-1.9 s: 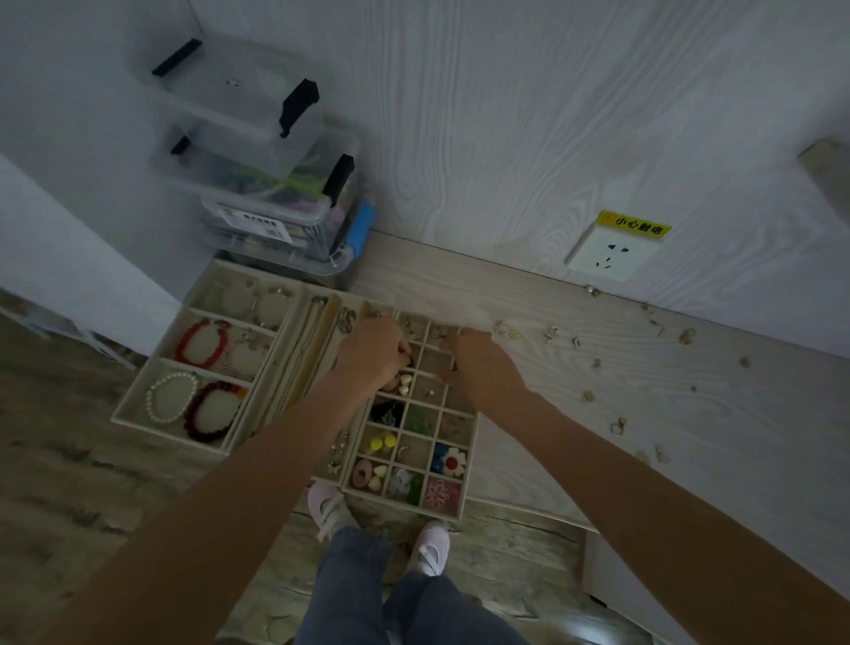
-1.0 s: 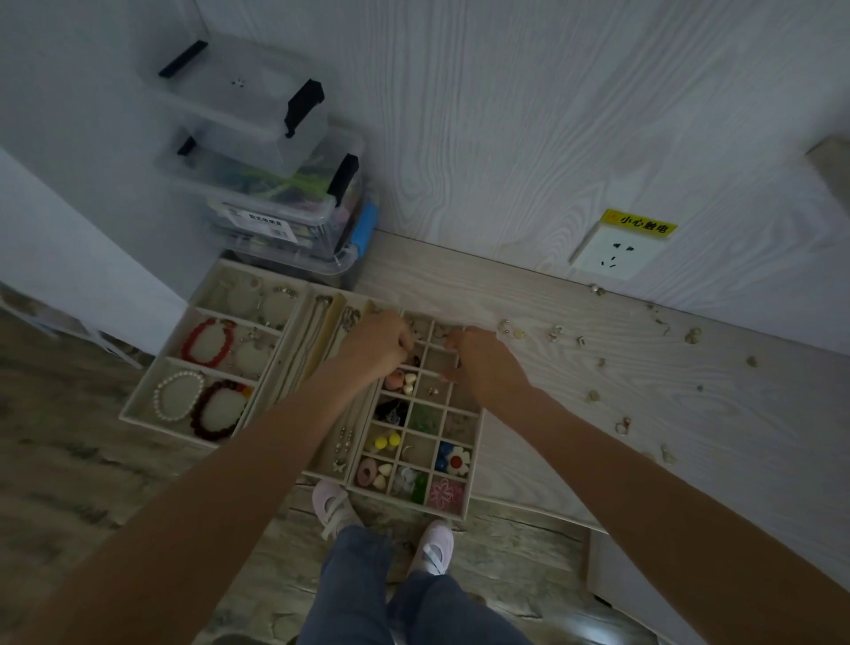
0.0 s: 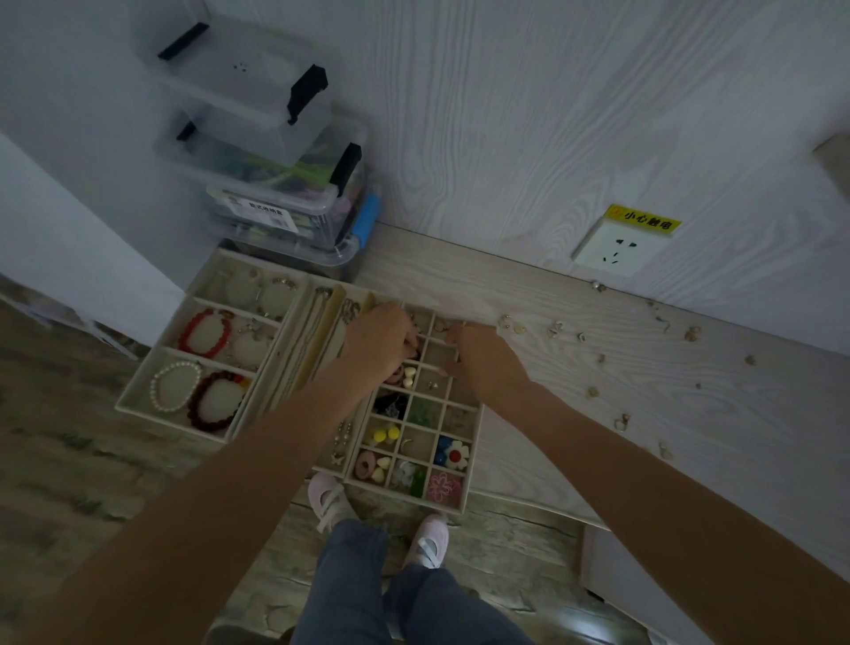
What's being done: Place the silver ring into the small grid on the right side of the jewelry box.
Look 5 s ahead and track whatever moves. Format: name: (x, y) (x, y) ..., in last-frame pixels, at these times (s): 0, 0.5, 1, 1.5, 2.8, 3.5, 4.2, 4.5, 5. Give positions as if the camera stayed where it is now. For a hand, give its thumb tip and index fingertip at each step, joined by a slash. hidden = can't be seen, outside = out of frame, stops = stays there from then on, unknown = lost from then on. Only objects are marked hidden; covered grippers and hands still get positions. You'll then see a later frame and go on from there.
small black earring: hidden hidden hidden hidden (423, 332) (420, 327) (410, 336) (402, 350) (403, 351)
left hand: (415, 343)/(416, 341) (415, 342)/(414, 344) (409, 345)/(405, 346) (404, 335)/(408, 337) (418, 335)/(421, 329) (412, 331)/(417, 324) (405, 333)/(409, 334) (401, 341)/(400, 340) (396, 336)/(394, 329)
right hand: (444, 363)/(447, 330) (444, 363)/(449, 333) (445, 361)/(449, 327) (448, 334)/(446, 325) (423, 339)/(430, 324) (422, 333)/(422, 320) (421, 342)/(422, 335) (437, 366)/(436, 331) (448, 358)/(437, 330)

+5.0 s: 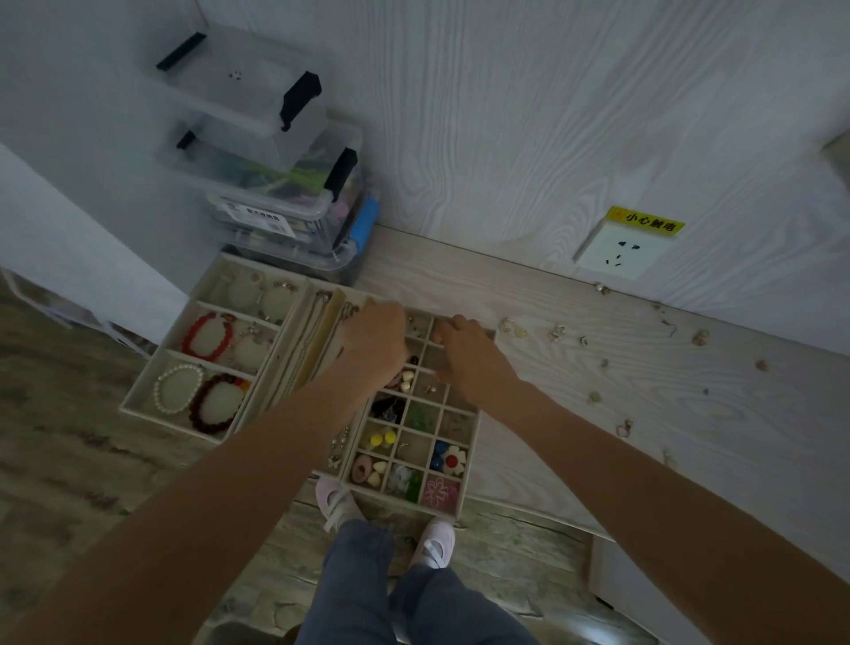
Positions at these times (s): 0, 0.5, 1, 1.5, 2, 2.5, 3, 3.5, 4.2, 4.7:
silver ring: (624, 428) (624, 428) (624, 428) (624, 428) (624, 428) (624, 428) (624, 428) (660, 460) (665, 430) (510, 374)
left hand: (395, 340)/(392, 333) (404, 343)/(393, 345) (404, 345)/(410, 340) (401, 345)/(405, 340) (401, 347)/(403, 339) (471, 329)/(467, 326) (606, 403)/(628, 386) (624, 432)/(631, 433) (617, 400)/(645, 402) (508, 358)/(507, 372)
right hand: (447, 362)/(435, 334) (445, 363)/(435, 333) (447, 360)/(434, 328) (446, 359)/(435, 330) (447, 360)/(435, 331) (490, 349)/(493, 326) (642, 439)/(653, 403) (648, 466)/(656, 454) (651, 421)/(643, 422) (517, 374)/(514, 373)

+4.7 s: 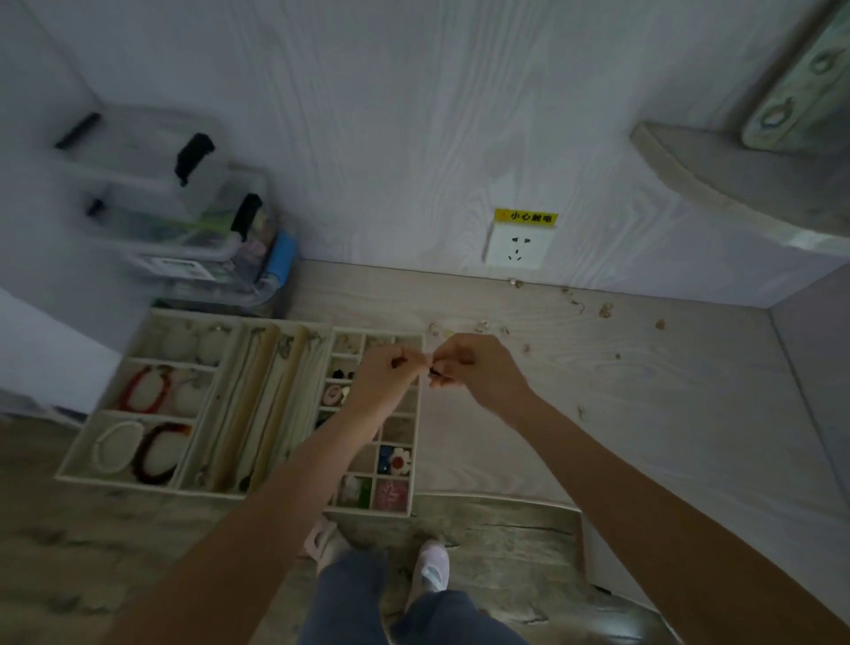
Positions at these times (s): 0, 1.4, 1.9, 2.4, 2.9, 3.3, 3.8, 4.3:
silver ring: (432, 368) (328, 353) (325, 353) (323, 353) (320, 353) (328, 351) (357, 322) (375, 333)
left hand: (427, 354)/(429, 367) (326, 369)/(320, 359) (323, 361)/(317, 371) (325, 367)/(325, 378) (302, 356)/(322, 344) (322, 355)/(338, 346) (347, 320)/(356, 320) (332, 341)/(343, 337)
right hand: (439, 368)/(432, 365) (337, 355)/(336, 356) (340, 356)/(339, 352) (339, 359)/(337, 359) (335, 346)/(312, 342) (326, 349)/(320, 347) (355, 314)/(355, 315) (376, 322)/(375, 321)

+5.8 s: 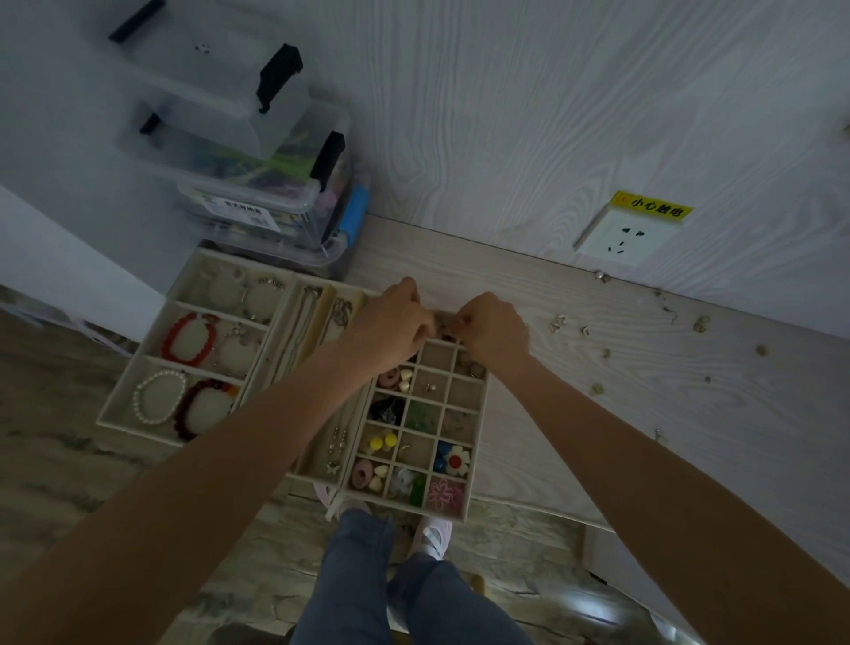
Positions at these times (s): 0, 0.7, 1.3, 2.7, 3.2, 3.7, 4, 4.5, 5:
chunky metal ring: (700, 323) (700, 323) (700, 323) (680, 341) (670, 353) (671, 336) (602, 324) (460, 378) (432, 404)
dangling silver jewelry piece: (669, 313) (669, 313) (669, 313) (662, 319) (653, 320) (642, 321) (595, 326) (460, 364) hidden
left hand: (425, 329)/(433, 328) (417, 329)/(439, 318) (488, 302)/(514, 290) (652, 310)/(665, 317) (666, 304)/(665, 300) (643, 291)/(657, 290) (578, 298)/(597, 291) (436, 324)/(453, 313) (360, 371)/(384, 352)
right hand: (456, 322)/(463, 339) (465, 319)/(465, 328) (538, 306)/(527, 297) (683, 340)/(680, 339) (675, 346)/(674, 341) (666, 332)/(672, 334) (615, 327)/(612, 314) (465, 382)/(448, 380) (438, 404)/(425, 402)

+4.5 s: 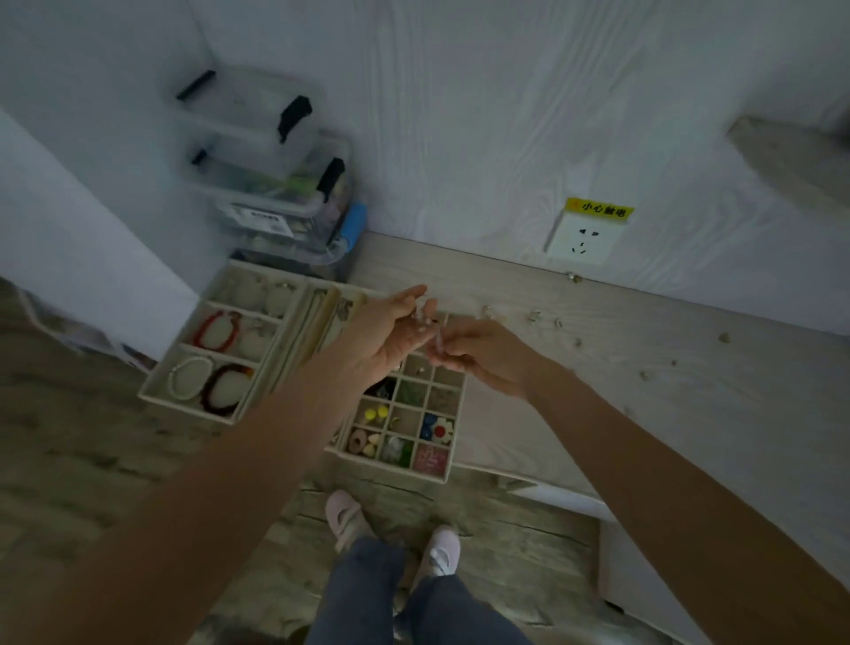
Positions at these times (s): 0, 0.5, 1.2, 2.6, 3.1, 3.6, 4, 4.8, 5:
chunky metal ring: (438, 348) (414, 371) (451, 364) (439, 367) (450, 363) (447, 367) hidden hidden hidden
dangling silver jewelry piece: (436, 332) hidden hidden hidden hidden hidden hidden (406, 348) (411, 335)
left hand: (417, 303)/(430, 291) (356, 345)/(377, 333) (396, 385)/(377, 332) (379, 385)/(373, 342) (378, 362)/(374, 351) (376, 352)/(362, 358) (379, 352)/(366, 358) (391, 343)/(413, 313) (395, 329)/(414, 300)
right hand: (443, 352)/(427, 348) (420, 371)/(409, 368) (456, 365)/(453, 362) (445, 357)/(459, 369) (458, 361)/(455, 359) (466, 361)/(454, 369) (449, 362)/(457, 370) (433, 337)/(419, 338) (412, 343)/(403, 340)

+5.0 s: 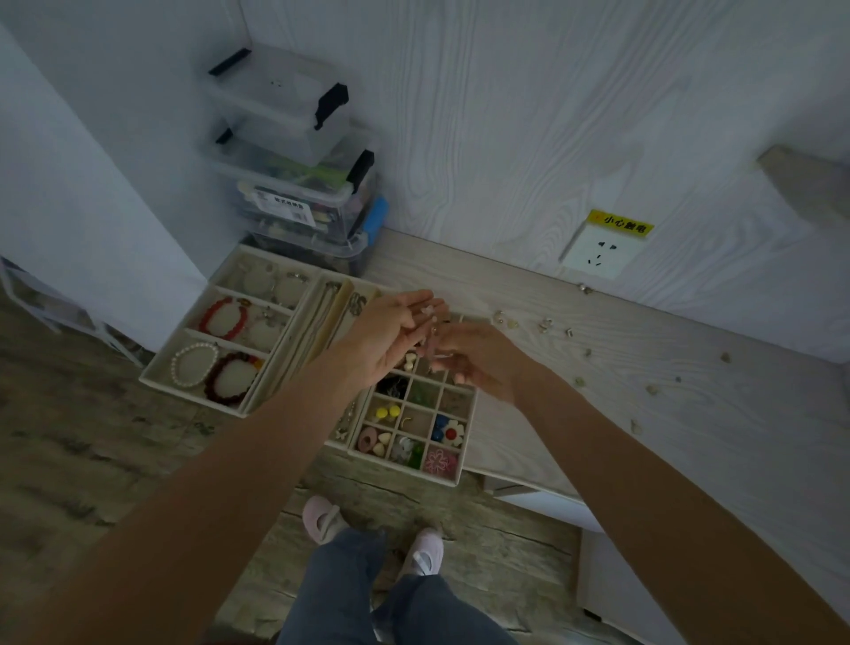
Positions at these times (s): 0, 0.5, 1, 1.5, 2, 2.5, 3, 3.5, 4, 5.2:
dangling silver jewelry piece: (430, 335) (418, 305) (424, 307) (421, 306) (414, 307) (411, 305) (413, 308) stops
thin silver ring: (499, 317) (499, 317) (499, 317) (499, 317) (499, 317) (499, 317) (499, 317) (499, 317) hidden (423, 382)
left hand: (415, 328)/(434, 300) (405, 298)/(410, 294) (417, 293)/(419, 294) (420, 298)/(411, 292) (407, 302)/(418, 299) (393, 299)/(416, 292) (392, 300)/(417, 292) (389, 324)/(418, 304) (446, 341)/(457, 295) (425, 381)/(424, 369)
right hand: (431, 344)/(422, 340) (440, 314)/(434, 314) (452, 307)/(441, 308) (434, 306)/(436, 307) (429, 307)/(430, 307) (431, 316)/(426, 333) (435, 321)/(423, 324) (434, 319)/(424, 311) (518, 326)/(501, 300) (433, 386)/(429, 377)

